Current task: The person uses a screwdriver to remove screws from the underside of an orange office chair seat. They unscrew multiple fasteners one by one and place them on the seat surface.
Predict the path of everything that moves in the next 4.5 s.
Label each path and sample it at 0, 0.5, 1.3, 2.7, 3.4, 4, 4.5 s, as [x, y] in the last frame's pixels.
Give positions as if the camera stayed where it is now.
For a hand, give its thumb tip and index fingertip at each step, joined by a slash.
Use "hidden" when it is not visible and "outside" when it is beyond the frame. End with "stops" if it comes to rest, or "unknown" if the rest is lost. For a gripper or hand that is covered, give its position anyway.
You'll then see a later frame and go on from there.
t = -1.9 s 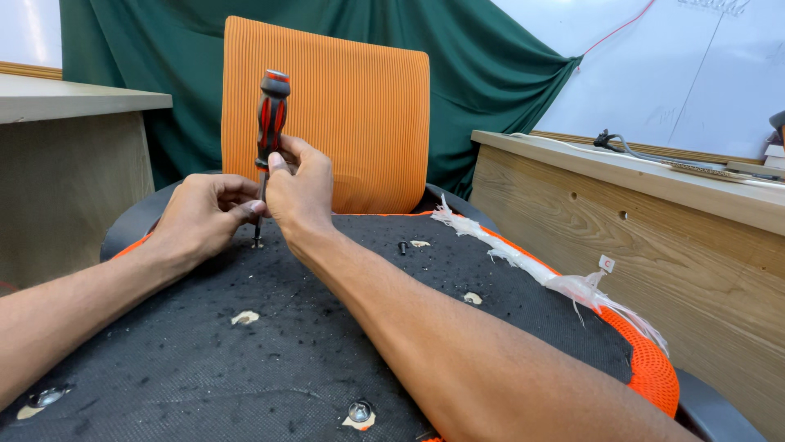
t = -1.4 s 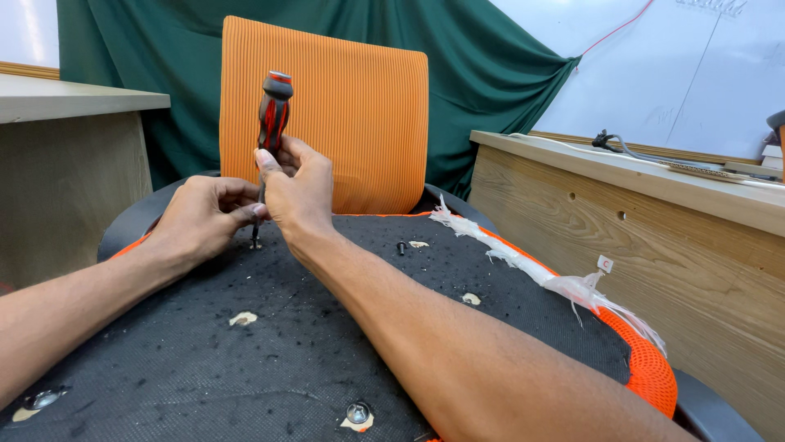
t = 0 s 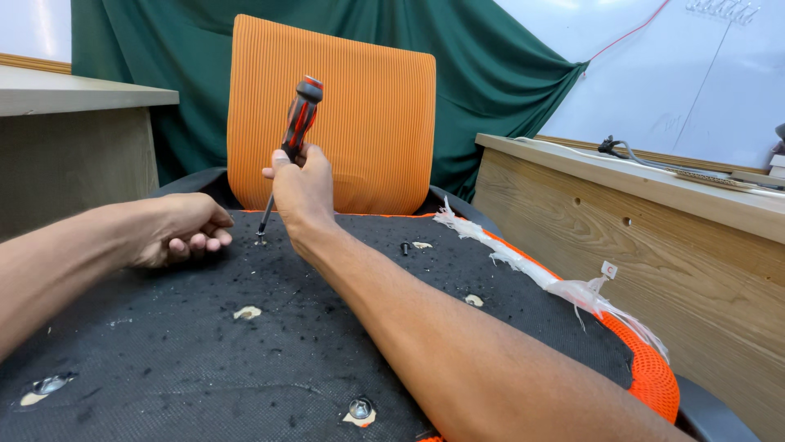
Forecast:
red and black screwdriver: [292, 144] [285, 148] [275, 147] [270, 140] [269, 137] [271, 139] [260, 138]
left hand: [220, 218]/[218, 242] [211, 222]/[203, 220] [216, 178]/[232, 190] [264, 210]/[257, 211] [260, 207]/[257, 201] [264, 206]/[264, 207] [263, 205]/[271, 199]
right hand: [280, 146]/[280, 147] [274, 152]/[276, 151] [259, 147]/[270, 154] [254, 151]/[261, 151] [255, 149]/[260, 149] [255, 149]/[263, 149] [264, 152]/[255, 140]

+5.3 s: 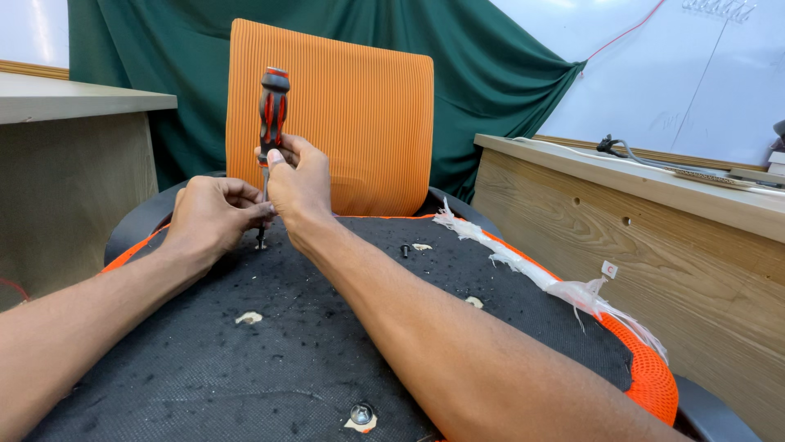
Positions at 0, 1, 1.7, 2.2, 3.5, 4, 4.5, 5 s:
left hand: [270, 207]/[266, 206] [268, 204]/[266, 201] [265, 200]/[268, 190] [271, 203]/[261, 204] [269, 207]/[270, 207] [274, 211]/[258, 211] [267, 201]/[268, 202] [274, 206]/[257, 209]
right hand: [273, 152]/[268, 141] [263, 147]/[262, 146] [267, 151]/[269, 138] [269, 152]/[271, 146] [279, 147]/[267, 143] [263, 146]/[268, 141] stops

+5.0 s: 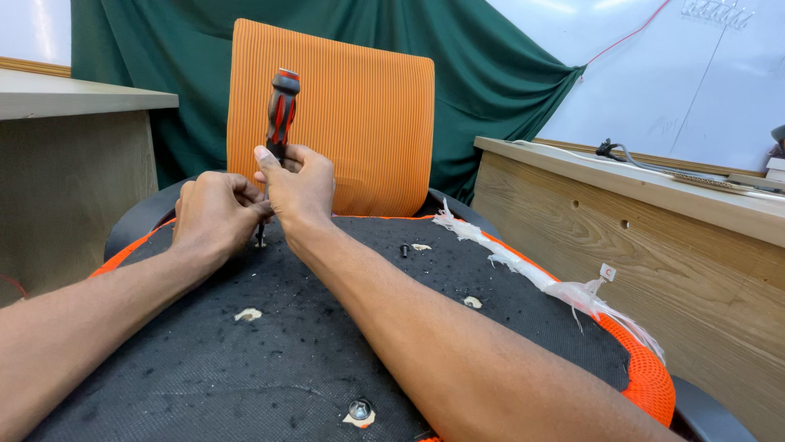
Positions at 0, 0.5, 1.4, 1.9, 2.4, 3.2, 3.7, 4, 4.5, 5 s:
red and black screwdriver: [276, 140] [279, 141] [279, 140] [284, 144] [275, 141] [274, 140] [285, 145] [290, 147] [283, 154] [379, 153]
small black screw: [260, 233] [263, 234] [262, 233] [262, 234] [263, 234] [263, 237] [264, 236] [268, 237] [278, 243] [327, 258]
left hand: [275, 207]/[259, 210] [267, 210]/[262, 207] [268, 205]/[265, 194] [274, 207]/[268, 204] [270, 209]/[273, 204] [268, 200]/[271, 202] [276, 201]/[280, 212] [275, 203]/[282, 211] [284, 217]/[287, 216] [277, 239]/[289, 226]
right hand: [260, 148]/[265, 152] [263, 151]/[263, 161] [270, 149]/[268, 162] [266, 153]/[277, 152] [257, 150]/[263, 152] [269, 147]/[269, 138] [277, 153]/[279, 153] [287, 151]/[281, 140] [283, 161]/[288, 142] [379, 156]/[372, 152]

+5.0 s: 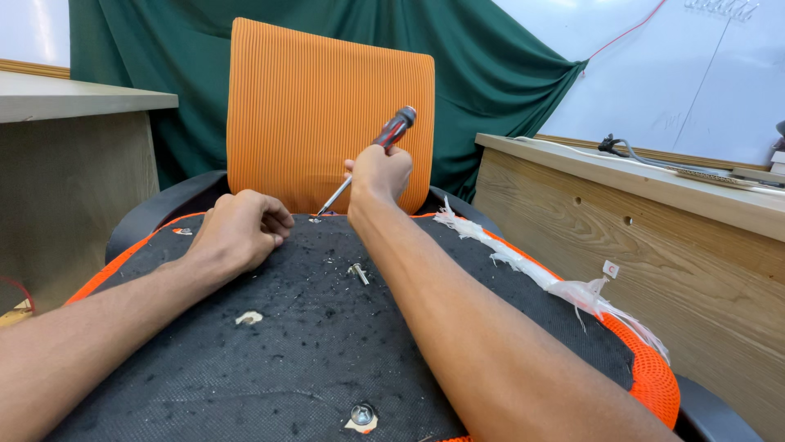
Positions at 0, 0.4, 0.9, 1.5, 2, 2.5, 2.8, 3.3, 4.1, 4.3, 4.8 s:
red and black screwdriver: [378, 149] [398, 159] [394, 162] [403, 199] [459, 215] [463, 207] [486, 225] [404, 118] [344, 155] [339, 154] [351, 161]
orange chair seat with black underside: [353, 334] [353, 334] [353, 334] [353, 334] [353, 331] [348, 332] [353, 364] stops
small black screw: [319, 254] [362, 268] stops
left hand: [275, 236]/[287, 222] [348, 244]/[346, 231] [238, 229]/[244, 223] [217, 226]/[198, 222] [198, 226]/[152, 211] [192, 220]/[171, 223] [157, 230]/[119, 240] [258, 224]/[263, 221] [281, 233]/[293, 228] stops
right hand: [377, 151]/[370, 147] [396, 159]/[398, 163] [380, 160]/[384, 168] [388, 191]/[392, 195] [447, 223]/[456, 210] [461, 227]/[476, 219] [474, 239]/[489, 242] [388, 111]/[403, 132] [321, 175]/[333, 185] [320, 191]/[333, 198] [311, 191]/[313, 201]

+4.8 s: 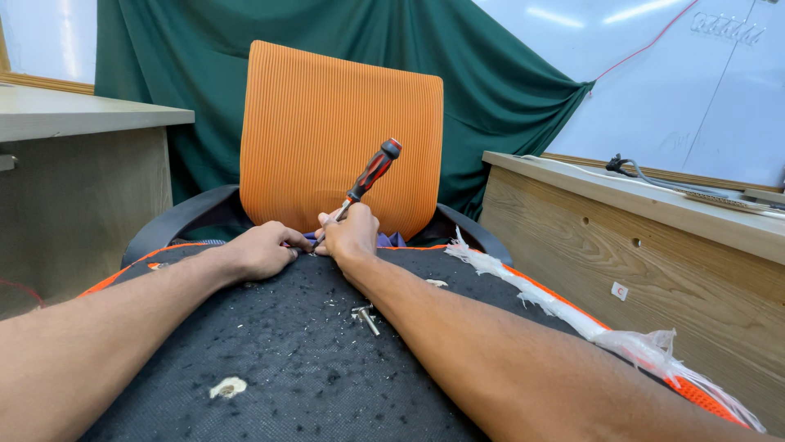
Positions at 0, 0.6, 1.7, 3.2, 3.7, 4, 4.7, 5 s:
red and black screwdriver: [362, 185] [349, 184] [336, 184] [318, 173] [329, 175] [328, 173] [333, 176] [334, 175]
left hand: [293, 255]/[308, 250] [294, 255]/[306, 249] [312, 248]/[316, 246] [322, 240]/[320, 234] stops
right hand: [322, 214]/[324, 223] [316, 217]/[324, 225] [309, 225]/[334, 222] [309, 180]/[318, 181] [321, 177]/[331, 174] [319, 187]/[328, 182] [325, 182]/[327, 182] [328, 183]/[330, 184]

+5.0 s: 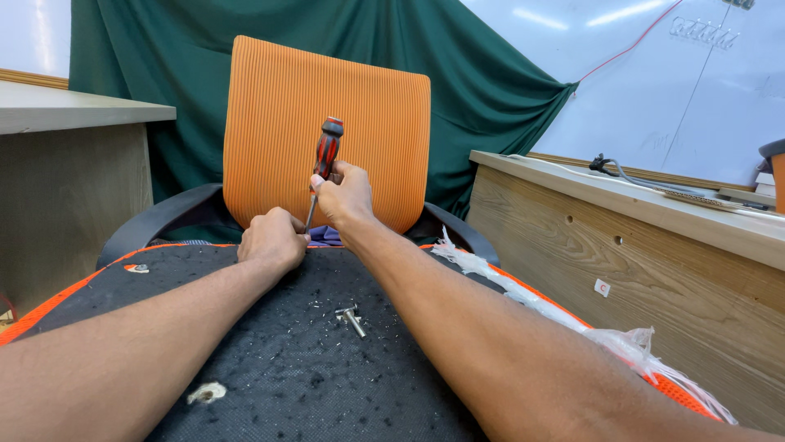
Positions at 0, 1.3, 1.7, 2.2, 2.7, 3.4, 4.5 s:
red and black screwdriver: [321, 171] [327, 169] [323, 169] [318, 167] [301, 166] [321, 173] [311, 168]
right hand: [315, 178]/[317, 179] [323, 173]/[326, 172] [320, 164]/[325, 172] [306, 158]/[308, 171] [290, 168]/[296, 171] [306, 170]/[311, 179] [301, 175]/[312, 174]

